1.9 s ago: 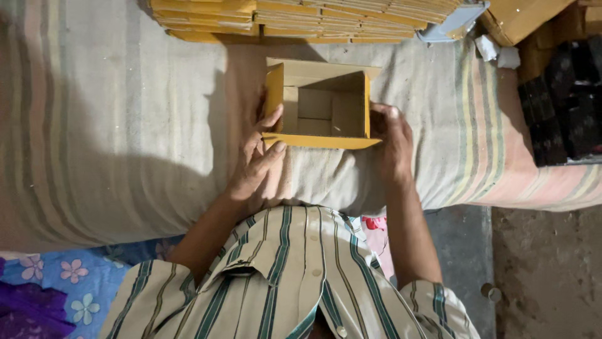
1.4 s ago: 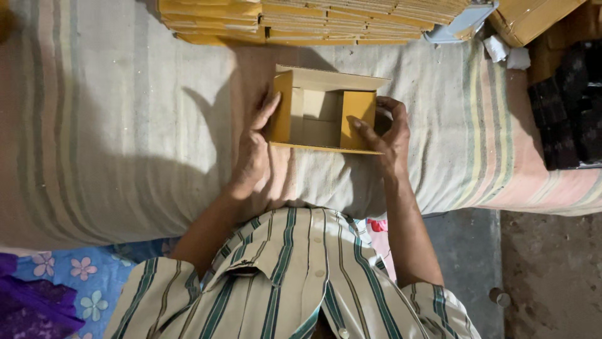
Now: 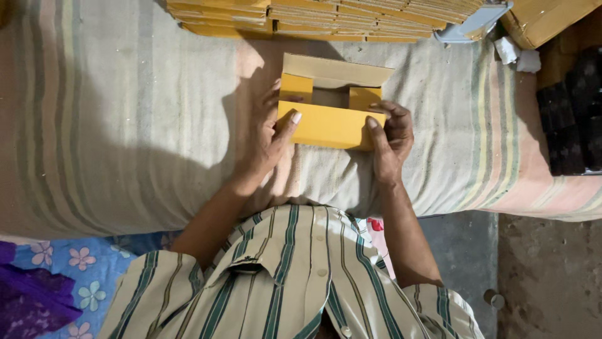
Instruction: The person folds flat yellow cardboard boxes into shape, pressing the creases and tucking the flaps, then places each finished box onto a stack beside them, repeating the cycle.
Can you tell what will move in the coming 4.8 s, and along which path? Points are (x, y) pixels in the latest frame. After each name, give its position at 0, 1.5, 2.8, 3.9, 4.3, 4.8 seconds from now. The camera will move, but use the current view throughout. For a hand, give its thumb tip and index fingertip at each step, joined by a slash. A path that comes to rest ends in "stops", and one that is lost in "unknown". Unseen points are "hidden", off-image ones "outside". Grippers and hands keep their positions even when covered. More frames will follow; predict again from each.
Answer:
left hand: (298, 115)/(297, 99) (254, 124)/(251, 73) (335, 83)/(321, 76) (317, 73)/(307, 81) (324, 81)/(316, 82) (291, 64)/(287, 62)
right hand: (372, 121)/(384, 102) (258, 101)/(274, 64) (369, 96)/(379, 80) (377, 99)/(381, 83) (374, 102)/(378, 83) (292, 67)/(300, 71)

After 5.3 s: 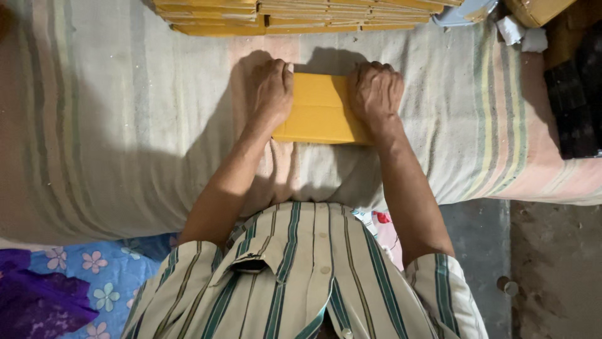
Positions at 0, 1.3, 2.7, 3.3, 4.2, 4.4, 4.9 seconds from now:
left hand: (289, 66)/(288, 65) (291, 58)/(289, 61) (309, 150)/(302, 94) (300, 148)/(294, 97) (302, 107)/(291, 77) (305, 81)/(296, 62) (393, 92)/(389, 87)
right hand: (357, 71)/(361, 79) (329, 75)/(335, 73) (328, 146)/(357, 93) (329, 145)/(360, 95) (354, 117)/(365, 88) (355, 115)/(364, 89) (363, 117)/(378, 103)

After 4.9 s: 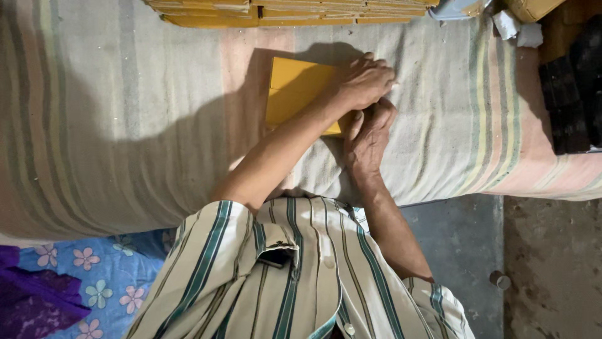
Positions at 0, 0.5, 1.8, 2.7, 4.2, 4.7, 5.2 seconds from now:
yellow cardboard box: (318, 97) (319, 102) (316, 101) (323, 104) (324, 101) (316, 103) (301, 125)
left hand: (388, 87)/(384, 82) (300, 59)/(289, 60) (307, 96)/(300, 66) (328, 125)/(308, 73) (318, 88)/(308, 60) (299, 87)/(269, 59) (254, 112)/(234, 72)
right hand: (357, 112)/(373, 98) (356, 115)/(370, 99) (356, 116)/(368, 99) (333, 120)/(361, 72) (329, 97)/(352, 65) (351, 92)/(367, 68) (378, 138)/(393, 100)

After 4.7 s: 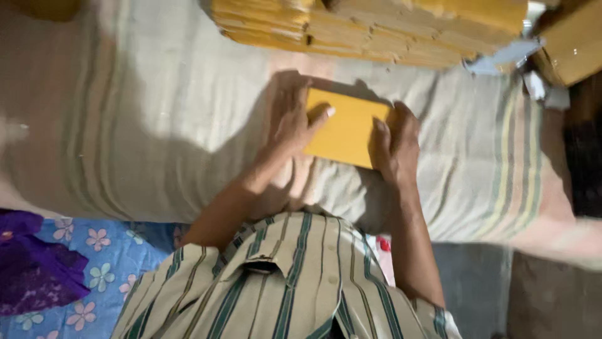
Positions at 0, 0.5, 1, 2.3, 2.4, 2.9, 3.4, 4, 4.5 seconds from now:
yellow cardboard box: (346, 129) (332, 147) hidden hidden hidden hidden hidden hidden hidden
yellow cardboard box: hidden outside outside outside outside outside (282, 147) (370, 103) (368, 107)
left hand: (332, 112)/(308, 82) (290, 128)/(278, 89) outside unknown
right hand: (382, 124)/(400, 104) (404, 172)/(422, 138) (364, 166)/(385, 137) (354, 164)/(369, 141) (353, 164)/(368, 141) (355, 162)/(366, 145) (376, 166)/(394, 129) (442, 127)/(442, 118) (437, 135)/(434, 127)

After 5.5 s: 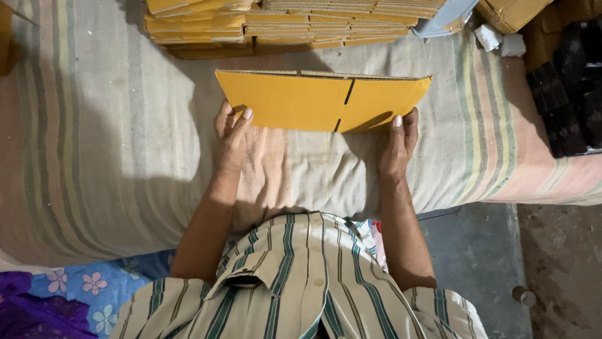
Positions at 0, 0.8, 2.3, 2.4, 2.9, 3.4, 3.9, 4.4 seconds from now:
left hand: (248, 111)/(247, 98) (250, 121)/(258, 117) (252, 121)/(262, 96) (242, 121)/(261, 99) (278, 134)/(257, 71) (295, 138)/(291, 82) (285, 99)/(278, 71) (291, 100)/(261, 52)
right hand: (398, 117)/(393, 106) (397, 115)/(399, 92) (393, 112)/(379, 78) (395, 118)/(382, 75) (391, 126)/(386, 60) (375, 123)/(357, 96) (373, 102)/(385, 85) (381, 104)/(418, 49)

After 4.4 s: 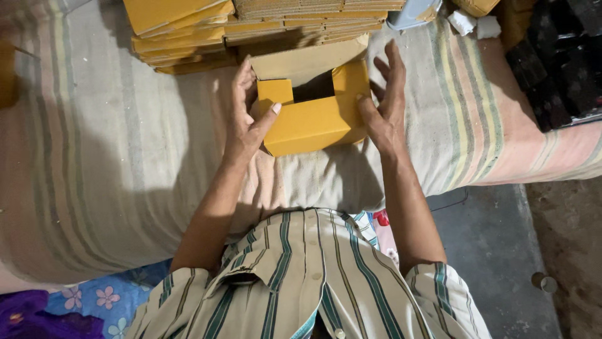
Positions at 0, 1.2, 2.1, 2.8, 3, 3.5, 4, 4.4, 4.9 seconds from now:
yellow cardboard box: (311, 102) (314, 110) (309, 110) (311, 110) (311, 113) (320, 110) (316, 110) (316, 112) (321, 111)
left hand: (277, 106)/(243, 62) (266, 116)/(247, 86) (283, 76)/(273, 78) (269, 69)/(268, 80) (275, 72)/(273, 83) (306, 85)/(294, 68) (337, 122)/(337, 84) (313, 156)/(286, 88) (323, 145)/(298, 81)
right hand: (363, 100)/(392, 44) (289, 91)/(300, 56) (326, 79)/(334, 69) (285, 80)/(293, 75) (323, 74)/(333, 72) (336, 88)/(350, 55) (349, 90)/(347, 60) (347, 96)/(349, 62) (330, 105)/(347, 68)

